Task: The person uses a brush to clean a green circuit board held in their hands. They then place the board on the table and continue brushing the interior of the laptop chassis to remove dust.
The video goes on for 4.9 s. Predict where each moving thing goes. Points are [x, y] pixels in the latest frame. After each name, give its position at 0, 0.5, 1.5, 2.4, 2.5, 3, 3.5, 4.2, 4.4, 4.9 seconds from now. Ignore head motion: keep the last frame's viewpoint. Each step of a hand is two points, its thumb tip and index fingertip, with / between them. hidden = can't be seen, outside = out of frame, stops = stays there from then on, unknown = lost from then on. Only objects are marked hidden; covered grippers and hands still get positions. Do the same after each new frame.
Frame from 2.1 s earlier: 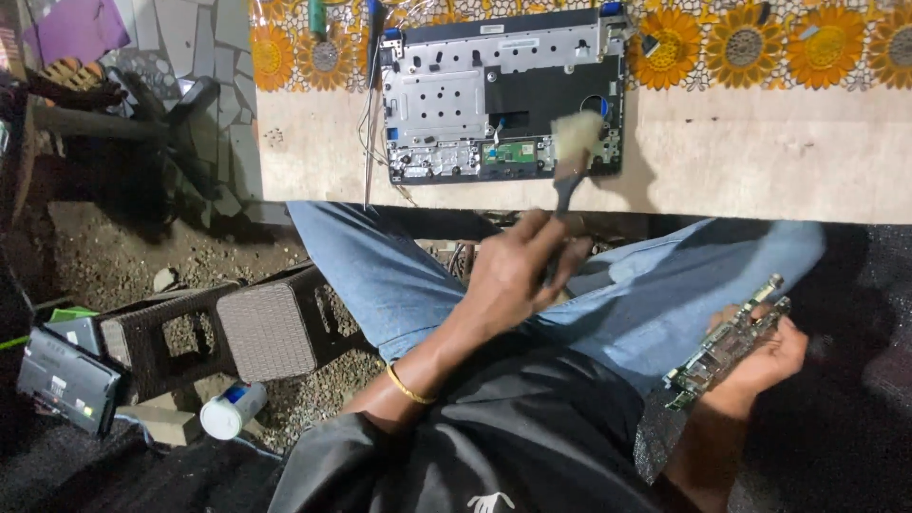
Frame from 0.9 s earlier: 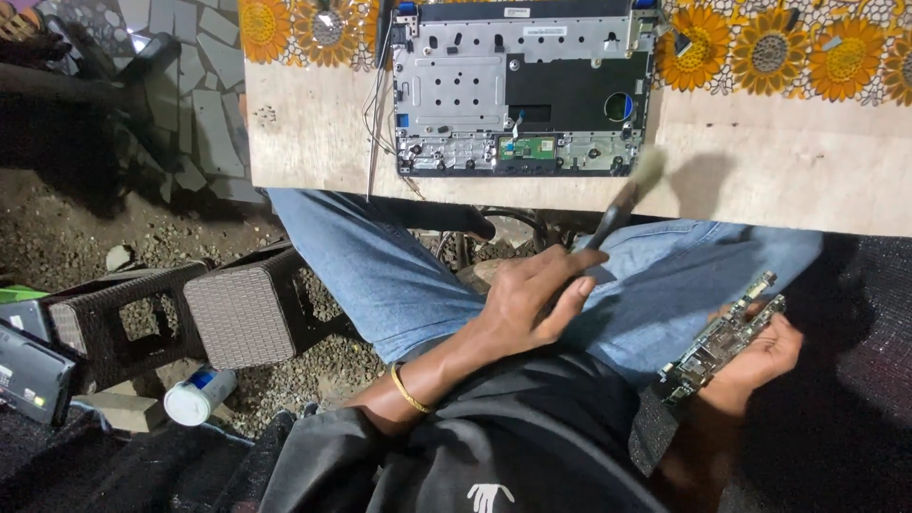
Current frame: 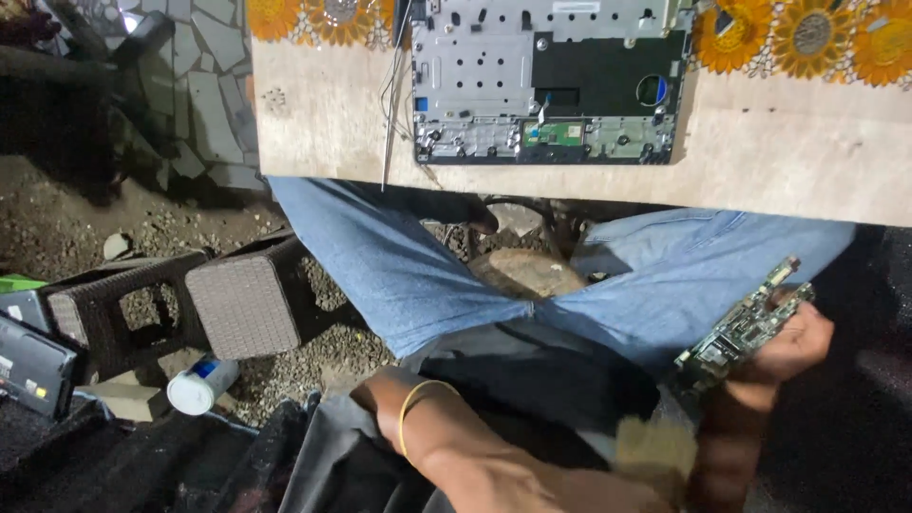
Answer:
paintbrush with black handle and pale bristles: hidden hidden [611, 387] [601, 54] [522, 36] [492, 115] [484, 125] [460, 89] [492, 133] [514, 125]
green laptop circuit board: [745, 328] [750, 334] [747, 338] [754, 323] [748, 317] outside outside outside stops
right hand: [803, 308]/[787, 306] [801, 312]/[786, 312] [814, 323]/[800, 318] [815, 300]/[786, 294] [815, 293]/[785, 281] [856, 21]/outside outside outside outside outside

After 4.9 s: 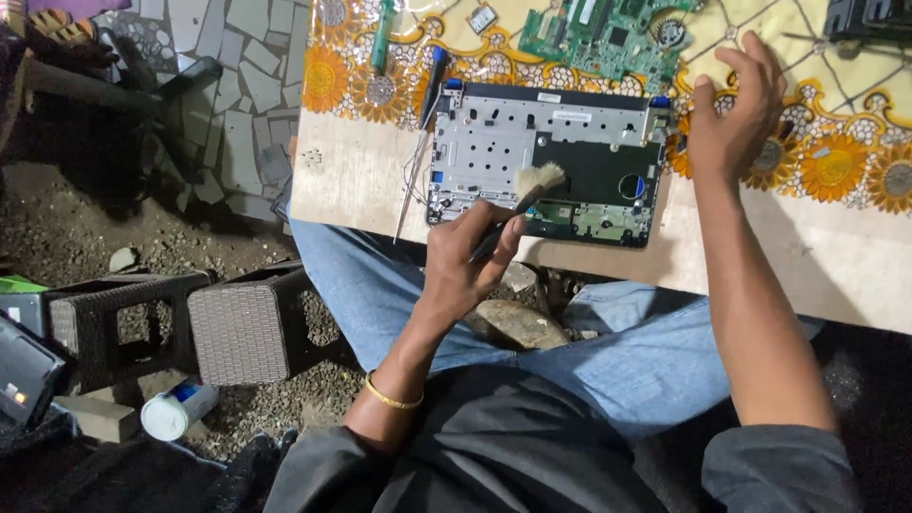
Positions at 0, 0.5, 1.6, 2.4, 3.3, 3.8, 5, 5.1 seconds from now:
paintbrush with black handle and pale bristles: [513, 211] [504, 131] [672, 204] [483, 135] [422, 215] [414, 147] [397, 240] [398, 213]
left hand: [516, 225]/[505, 239] [512, 160]/[502, 155] [663, 243]/[661, 238] [486, 180]/[484, 146] [416, 230]/[426, 227] [412, 181]/[419, 162] [388, 250]/[391, 281] [402, 226]/[400, 248]
right hand: [706, 77]/[717, 56] [705, 76]/[716, 60] [703, 79]/[734, 59] [702, 76]/[730, 54] [709, 74]/[721, 60] [709, 74]/[719, 60] [706, 72]/[739, 50] [706, 74]/[727, 59]

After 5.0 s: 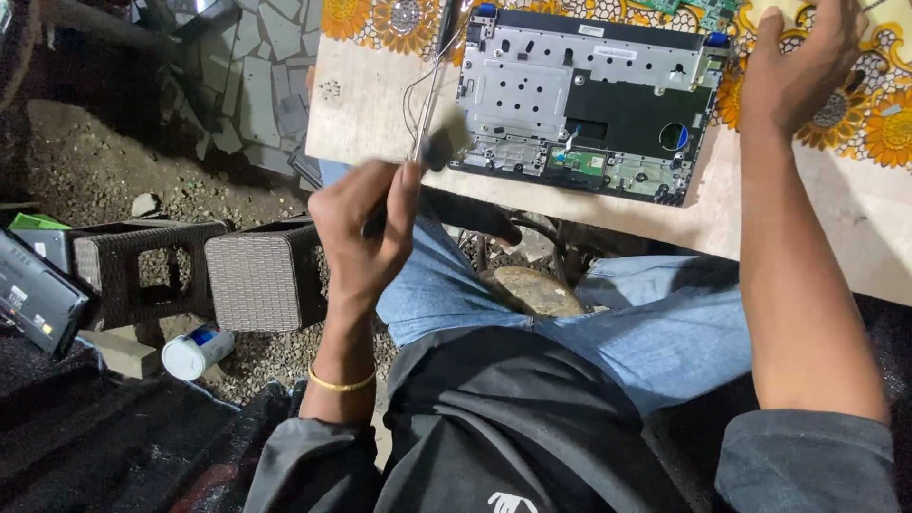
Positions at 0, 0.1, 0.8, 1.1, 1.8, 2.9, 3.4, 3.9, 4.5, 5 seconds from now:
paintbrush with black handle and pale bristles: [423, 167] [426, 137] [438, 183] [484, 192] [427, 171] [497, 176] [570, 187] [529, 236] [571, 241] [572, 242]
left hand: [414, 175]/[414, 213] [430, 150]/[425, 178] [443, 173]/[436, 212] [445, 199]/[465, 227] [413, 162]/[416, 197] [498, 187]/[498, 203] [573, 204]/[565, 206] [542, 152]/[558, 165] [613, 135]/[630, 122] [612, 139]/[634, 125]
right hand: [777, 12]/outside [777, 14]/outside [776, 7]/outside [772, 11]/[826, 1] [767, 19]/[816, 19] [766, 15]/[824, 9] [767, 15]/[826, 6] [763, 19]/[813, 13] [769, 35]/[829, 34] [763, 29]/[828, 29]

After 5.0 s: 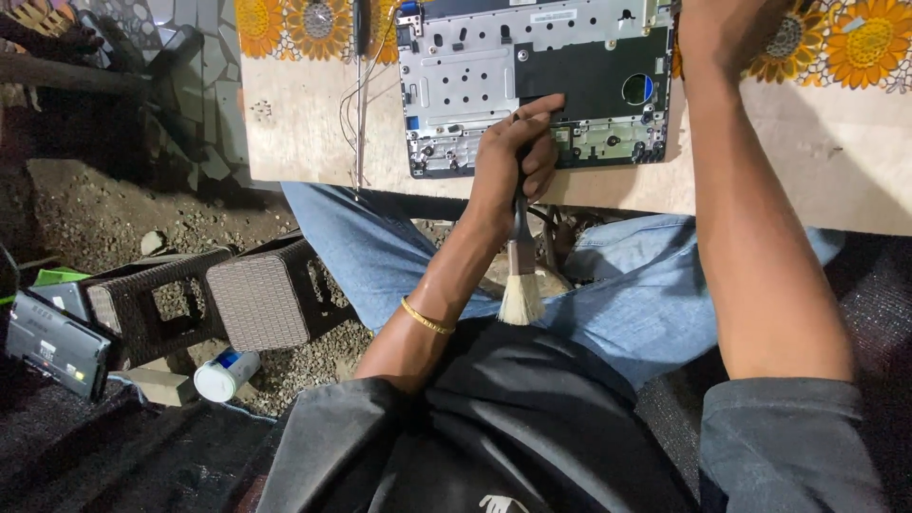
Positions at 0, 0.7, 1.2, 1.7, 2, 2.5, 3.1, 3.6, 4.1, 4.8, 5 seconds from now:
paintbrush with black handle and pale bristles: [520, 232] [494, 267] [513, 185] [499, 165] [494, 182] [584, 229] [581, 197] [537, 134] [477, 4] [524, 45] [564, 225]
left hand: [541, 119]/[563, 100] [500, 144]/[528, 139] [523, 181]/[535, 177] [483, 152]/[511, 160] [478, 174]/[487, 188] [581, 248]/[560, 261] [560, 218]/[561, 226] [542, 185]/[536, 170] [490, 61]/[484, 30] [512, 104]/[520, 85] [541, 220]/[545, 229]

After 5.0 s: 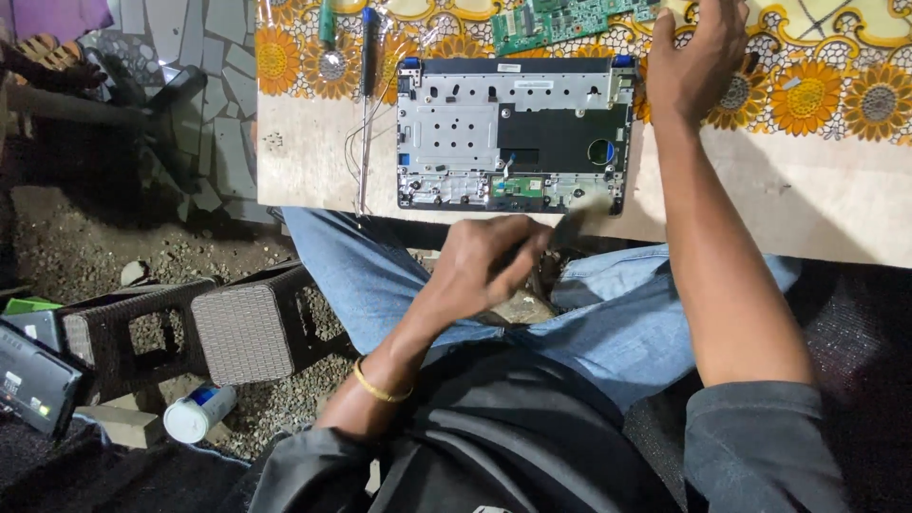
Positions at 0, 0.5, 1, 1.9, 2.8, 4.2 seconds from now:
paintbrush with black handle and pale bristles: [556, 237] [577, 201] [573, 131] [605, 127] [623, 198] [558, 220]
left hand: [536, 231]/[538, 241] [574, 236]/[581, 198] [586, 175]/[577, 134] [595, 151]/[601, 139] [634, 195]/[633, 196] [550, 228]/[537, 256]
right hand: [667, 12]/outside [668, 10]/outside [667, 11]/outside [663, 10]/outside [669, 10]/outside [649, 29]/[694, 23]

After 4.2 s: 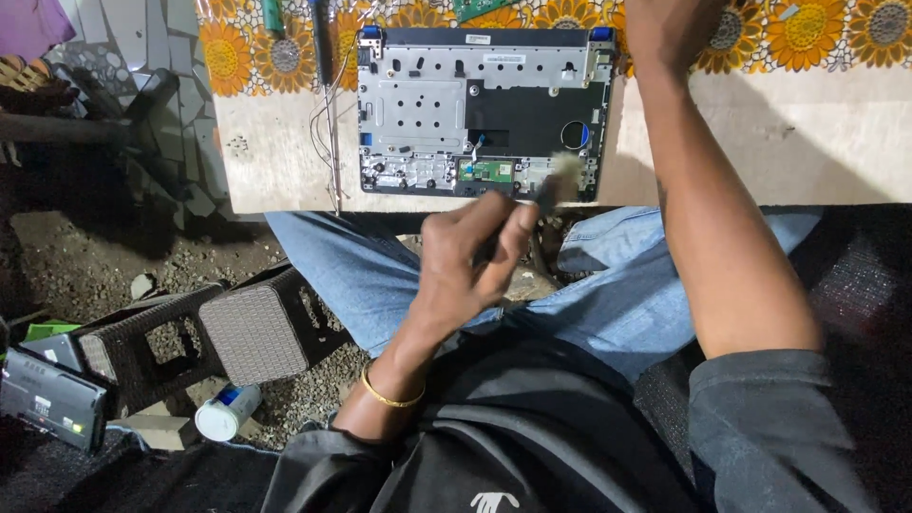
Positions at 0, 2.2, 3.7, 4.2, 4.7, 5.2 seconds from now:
paintbrush with black handle and pale bristles: [536, 208] [498, 202] [484, 232] [481, 232] [477, 235] [450, 184]
left hand: [527, 219]/[518, 248] [485, 231]/[485, 218] [475, 260]/[478, 239] [471, 260]/[475, 238] [467, 263]/[472, 238] [448, 219]/[450, 200]
right hand: outside outside [661, 116]/[669, 101] [665, 96]/[672, 102] [729, 72]/[732, 88] [800, 81]/[776, 93]

